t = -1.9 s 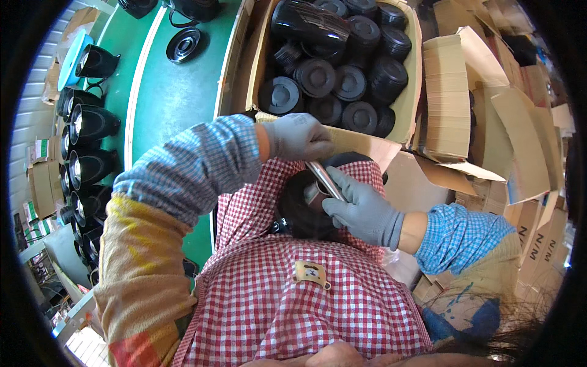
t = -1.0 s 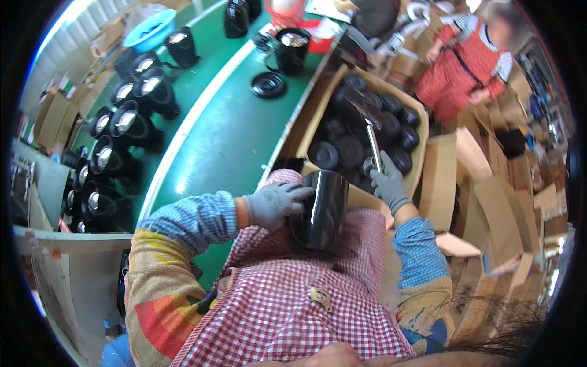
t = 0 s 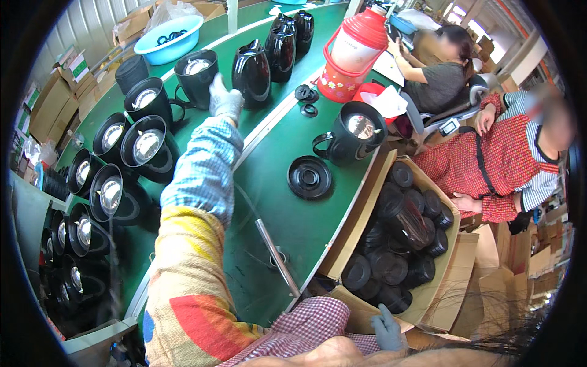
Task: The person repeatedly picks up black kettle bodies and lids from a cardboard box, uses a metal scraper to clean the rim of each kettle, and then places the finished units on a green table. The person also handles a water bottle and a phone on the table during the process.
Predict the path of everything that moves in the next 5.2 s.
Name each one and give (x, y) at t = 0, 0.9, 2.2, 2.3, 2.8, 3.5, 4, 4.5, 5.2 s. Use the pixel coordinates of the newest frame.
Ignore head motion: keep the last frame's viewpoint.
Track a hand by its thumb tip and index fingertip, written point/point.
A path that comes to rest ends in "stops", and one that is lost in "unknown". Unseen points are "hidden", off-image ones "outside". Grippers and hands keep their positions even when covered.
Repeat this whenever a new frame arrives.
glossy black kettle body: (197, 79) (366, 225) outside outside outside stops
round black threaded lid: hidden hidden hidden hidden hidden (393, 336) outside stops
left hand: (230, 85)/(222, 72) (308, 231)/(326, 212) outside/(332, 352) outside/(328, 350) (363, 281)/(370, 249) (387, 333)/(394, 311) (380, 356)/(380, 356) (375, 361)/(377, 359) outside/(378, 366)
right hand: (373, 320)/(378, 308) (396, 323)/(405, 304) (358, 344)/(345, 334) (359, 311)/(351, 294) (351, 280)/(345, 257) (402, 356)/(401, 333) outside/(383, 362) (381, 363)/(375, 361) outside/(379, 355)

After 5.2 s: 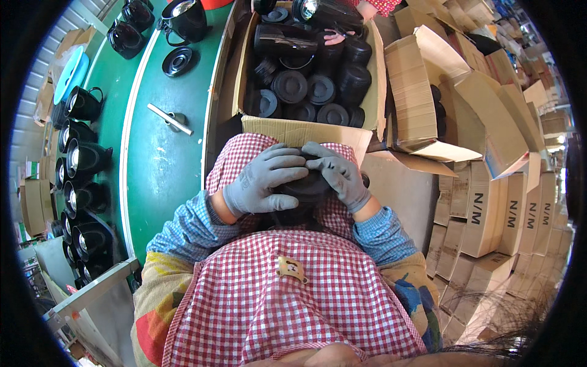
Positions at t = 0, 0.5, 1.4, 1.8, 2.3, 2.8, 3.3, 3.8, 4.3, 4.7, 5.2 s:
metal T-handle socket wrench: (172, 119) (172, 119) (172, 119) (172, 119) (172, 119) (172, 119) (172, 119) (172, 119) (177, 114) (302, 150) (306, 160)
round black threaded lid: (305, 181) (305, 175) (288, 171) (312, 186) (298, 178) (293, 174) (288, 170) (284, 166) (298, 172) (298, 172) (304, 181)
left hand: (297, 199)/(303, 173) (298, 175)/(303, 162) (294, 179)/(291, 123) (311, 194)/(315, 139) (297, 170)/(292, 121) (309, 143)/(307, 137) (325, 150)/(321, 145) (305, 134)/(312, 124) (165, 120)/(165, 116) (283, 157)/(279, 144) (285, 173)/(285, 158)
right hand: (321, 177)/(307, 163) (316, 181)/(308, 158) (312, 187)/(306, 150) (310, 173)/(306, 144) (305, 197)/(302, 157) (282, 217)/(258, 165) (277, 216)/(248, 180) (295, 191)/(276, 157) (330, 154)/(325, 116) (318, 159)/(304, 132) (319, 165)/(298, 146)

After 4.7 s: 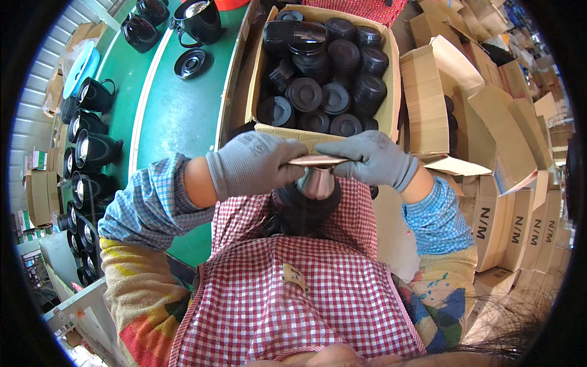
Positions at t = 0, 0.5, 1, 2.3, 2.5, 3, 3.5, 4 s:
metal T-handle socket wrench: (316, 167) (321, 175) (316, 176) (319, 174) (320, 178) (316, 177) (333, 176) (319, 165)
left hand: (297, 173)/(294, 159) (298, 189)/(299, 172) (298, 189)/(302, 172) (302, 168)/(294, 162) (308, 165)/(299, 167) (318, 153)/(306, 160) (324, 162)/(332, 147) (375, 217)/(366, 204)
right hand: (332, 177)/(320, 148) (332, 181)/(312, 160) (329, 192)/(303, 166) (340, 188)/(313, 157) (329, 193)/(316, 161) (320, 194)/(321, 170) (333, 170)/(330, 166) (313, 133)/(302, 140)

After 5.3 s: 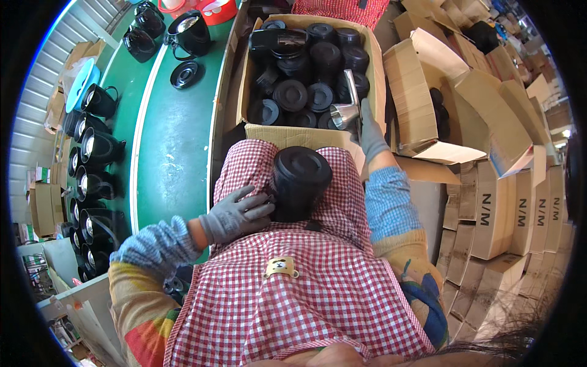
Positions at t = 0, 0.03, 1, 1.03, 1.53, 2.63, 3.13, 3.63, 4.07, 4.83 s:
metal T-handle socket wrench: (351, 105) (351, 105) (181, 132) (181, 130) (175, 123) stops
glossy black kettle body: (298, 188) (299, 187) (123, 72) (123, 70) (128, 64) stops
glossy black kettle body: (99, 101) (99, 101) (99, 101) (99, 101) (99, 98) (277, 164) (301, 194) (299, 185) stops
round black threaded lid: hidden hidden hidden hidden hidden hidden hidden hidden (298, 70) (174, 175)
round black threaded lid: hidden hidden hidden hidden hidden hidden hidden hidden (312, 81) (306, 123)
left hand: (251, 227)/(261, 224) (253, 224)/(262, 221) (121, 76)/(122, 78) (121, 75)/(122, 78) (100, 96)/(92, 94) (229, 161)/(231, 157) (264, 171)/(278, 167) (259, 133)/(263, 123) (258, 126)/(260, 114) (162, 168)/(159, 166)
right hand: (365, 98)/(349, 118) (363, 102)/(350, 119) (191, 135)/(195, 129) (190, 135)/(195, 129) (243, 116)/(241, 111) (322, 132)/(315, 109) (312, 147)/(307, 143) (289, 123)/(288, 88) (306, 95)/(312, 80) (330, 144)/(329, 118)

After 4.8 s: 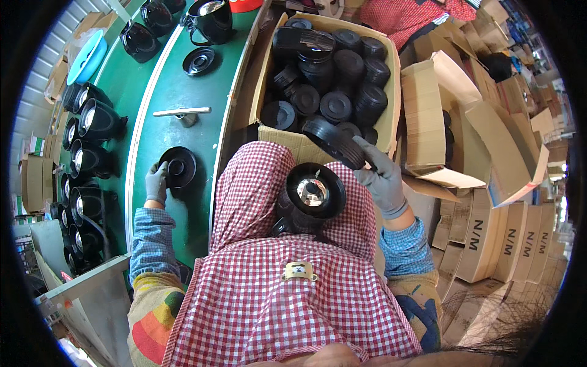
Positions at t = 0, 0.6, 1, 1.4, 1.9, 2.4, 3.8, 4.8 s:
glossy black kettle body: (310, 199) (319, 200) (311, 214) (316, 205) (313, 202) (308, 220) stops
round black threaded lid: (334, 142) (335, 170) (325, 181) (350, 166) (351, 167) (324, 189) (322, 190) (321, 196)
left hand: (166, 158)/(162, 154) (314, 230)/(319, 201) (301, 212)/(306, 199) (321, 206)/(312, 184) (305, 203)/(326, 185) (302, 164)/(321, 170) (308, 211)/(319, 184) (308, 199)/(315, 192)
right hand: (356, 169)/(357, 141) (351, 200)/(353, 170) (348, 213)/(343, 182) (365, 193)/(366, 162) (368, 198)/(370, 166) (348, 212)/(339, 188) (332, 210)/(327, 175) (328, 217)/(321, 185)

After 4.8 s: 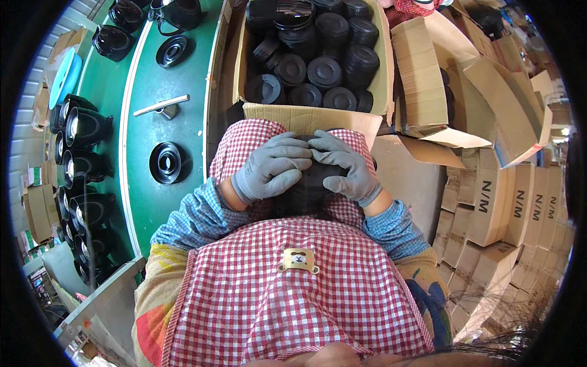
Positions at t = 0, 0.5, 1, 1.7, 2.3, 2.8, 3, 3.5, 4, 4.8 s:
left hand: (299, 174)/(307, 165) (302, 170)/(316, 153) (305, 171)/(311, 164) (308, 190)/(316, 182) (283, 151)/(289, 146) (323, 158)/(330, 157) (329, 146)/(328, 146) (327, 151)/(341, 142) (321, 150)/(325, 147) (302, 121)/(306, 122)
right hand: (324, 191)/(313, 156) (334, 159)/(316, 147) (312, 146)/(310, 101) (312, 82)/(307, 54) (280, 137)/(271, 117) (296, 210)/(265, 174) (286, 204)/(264, 173) (311, 193)/(283, 170) (298, 201)/(271, 173) (337, 174)/(322, 126)

